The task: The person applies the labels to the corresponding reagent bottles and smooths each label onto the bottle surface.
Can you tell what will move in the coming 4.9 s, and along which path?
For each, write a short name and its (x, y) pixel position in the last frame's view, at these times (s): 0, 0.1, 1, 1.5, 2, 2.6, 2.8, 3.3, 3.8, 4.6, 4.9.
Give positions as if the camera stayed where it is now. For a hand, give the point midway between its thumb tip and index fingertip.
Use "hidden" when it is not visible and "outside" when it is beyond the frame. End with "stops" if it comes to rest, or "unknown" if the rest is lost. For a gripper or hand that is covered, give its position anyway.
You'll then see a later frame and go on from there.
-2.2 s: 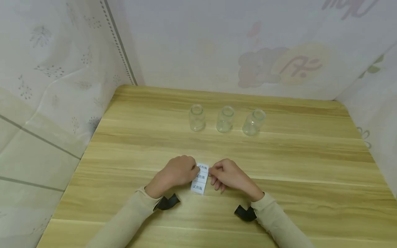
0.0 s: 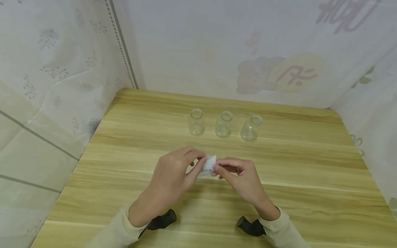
white label backing strip: (209, 167) (208, 167) (212, 186) stops
white printed label: (208, 162) (207, 160) (203, 156) (211, 159) (212, 155) (211, 150) (212, 150) (204, 135) (198, 120) (196, 127) (195, 127)
white printed label: (208, 170) (207, 171) (212, 183) stops
left hand: (201, 161) (199, 159) (192, 157) (202, 163) (204, 160) (199, 151) (200, 151) (192, 137) (189, 122) (186, 128) (185, 129)
right hand: (208, 167) (208, 167) (220, 177) (210, 157) (213, 157) (214, 154) (214, 153) (205, 137) (198, 123) (196, 129) (195, 129)

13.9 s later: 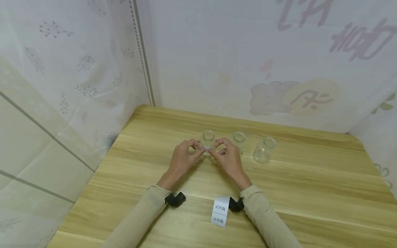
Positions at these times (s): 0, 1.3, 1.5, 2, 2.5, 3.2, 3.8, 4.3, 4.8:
white label backing strip: (220, 211) (220, 211) (220, 211) (227, 187) (230, 181) (231, 181) (234, 188) stops
white printed label: (220, 208) (220, 208) (220, 208) (227, 184) (230, 179) (230, 178) (233, 181) stops
left hand: (197, 151) (187, 161) (199, 189) (216, 184) (217, 180) (227, 192) (228, 193) (228, 191) (227, 186)
right hand: (208, 150) (222, 157) (226, 183) (225, 182) (230, 192) (229, 191) (230, 193) (231, 192) (230, 188)

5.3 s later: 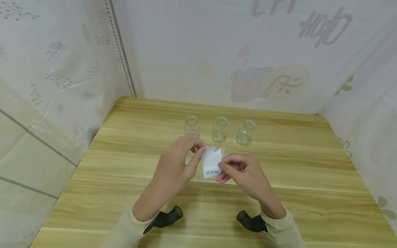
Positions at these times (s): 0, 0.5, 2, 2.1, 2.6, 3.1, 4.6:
white label backing strip: (212, 164) (196, 184) stops
white printed label: (210, 152) (195, 141) (218, 149) (218, 149) (219, 148) (224, 138) (220, 136)
left hand: (199, 151) (185, 142) (205, 153) (204, 150) (208, 151) (213, 140) (212, 137)
right hand: (213, 167) (195, 184) (221, 151) (222, 150) (222, 150) (226, 141) (220, 138)

